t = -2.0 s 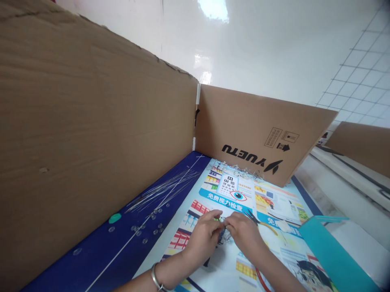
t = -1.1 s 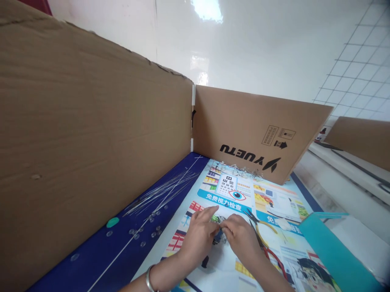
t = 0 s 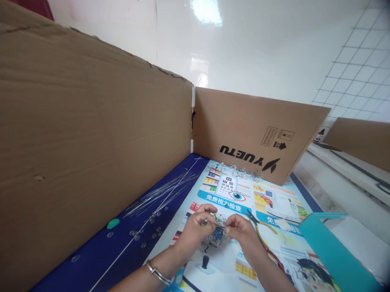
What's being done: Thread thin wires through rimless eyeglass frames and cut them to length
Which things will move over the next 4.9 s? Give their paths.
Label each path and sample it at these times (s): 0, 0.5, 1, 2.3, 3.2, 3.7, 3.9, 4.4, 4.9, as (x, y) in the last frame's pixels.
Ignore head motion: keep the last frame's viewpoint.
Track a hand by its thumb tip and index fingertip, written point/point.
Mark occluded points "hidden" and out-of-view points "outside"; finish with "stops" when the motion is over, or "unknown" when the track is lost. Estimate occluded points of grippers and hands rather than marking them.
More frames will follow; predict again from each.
left hand: (214, 227)/(218, 229) (215, 236)/(223, 239) (215, 233)/(220, 234) (220, 228)/(221, 206) (212, 237)/(220, 236) (214, 233)/(223, 235) (211, 233)/(219, 234) (211, 225)/(216, 229) (214, 225)/(217, 229)
right hand: (228, 228)/(226, 226) (227, 231)/(223, 230) (227, 231)/(223, 231) (223, 235)/(226, 232) (224, 244)/(218, 232) (222, 243)/(219, 236) (222, 244)/(217, 236) (226, 240)/(220, 236) (224, 240)/(218, 232)

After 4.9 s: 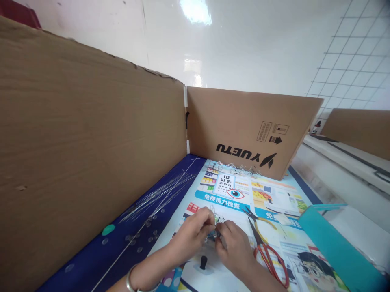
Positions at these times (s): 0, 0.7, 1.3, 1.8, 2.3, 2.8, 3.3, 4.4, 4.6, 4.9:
clear bead and wire piece: (215, 229) (220, 232) (220, 237) (214, 224) (241, 211) (276, 197) (276, 195) (262, 200) (259, 199) (265, 201)
left hand: (209, 224)/(211, 228) (212, 234)/(215, 237) (210, 235)/(211, 243) (203, 210)/(206, 207) (214, 217)/(211, 220) (219, 221)/(215, 224) unknown
right hand: (221, 239)/(215, 231) (222, 237)/(219, 236) (220, 238)/(218, 240) (227, 222)/(226, 223) (252, 201)/(251, 203) (290, 196)/(286, 193) (287, 197)/(284, 195) (272, 193)/(270, 192) (270, 185)/(268, 184) (272, 194)/(274, 188)

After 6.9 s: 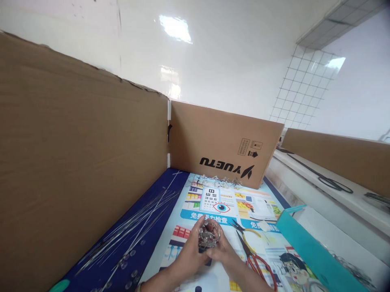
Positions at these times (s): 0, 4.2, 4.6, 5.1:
clear bead and wire piece: (209, 234) hidden hidden (250, 189)
left hand: (209, 251)/(205, 217) (215, 258)/(217, 251) (215, 253)/(218, 250) (213, 256)/(218, 251)

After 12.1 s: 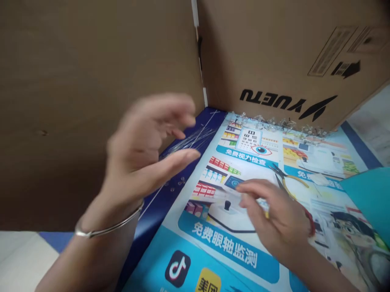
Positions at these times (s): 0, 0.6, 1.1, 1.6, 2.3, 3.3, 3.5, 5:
thin wire strands: hidden hidden hidden hidden (191, 128) (186, 146) hidden (216, 140)
right hand: (250, 208)/(242, 198) (227, 203)/(222, 204) (226, 202)/(223, 203) (225, 202)/(224, 204) (225, 202)/(223, 204) (225, 204)/(224, 205) (225, 204)/(224, 205) (240, 182)/(235, 181)

